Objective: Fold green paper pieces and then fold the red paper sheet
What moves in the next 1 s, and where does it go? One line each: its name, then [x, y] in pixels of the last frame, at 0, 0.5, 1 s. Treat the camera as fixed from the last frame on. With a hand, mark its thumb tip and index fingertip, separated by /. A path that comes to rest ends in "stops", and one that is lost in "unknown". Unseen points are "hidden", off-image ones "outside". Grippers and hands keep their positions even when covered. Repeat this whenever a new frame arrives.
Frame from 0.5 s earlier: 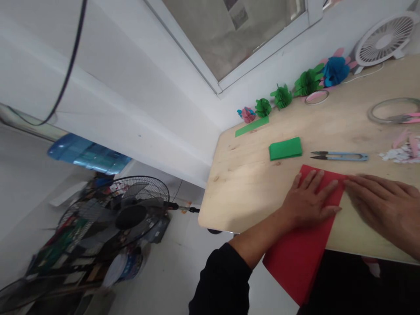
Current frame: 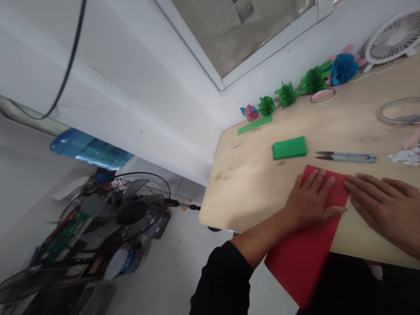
left hand: [346, 210]/[332, 178] [336, 197]/[319, 170] [334, 198]/[320, 168]

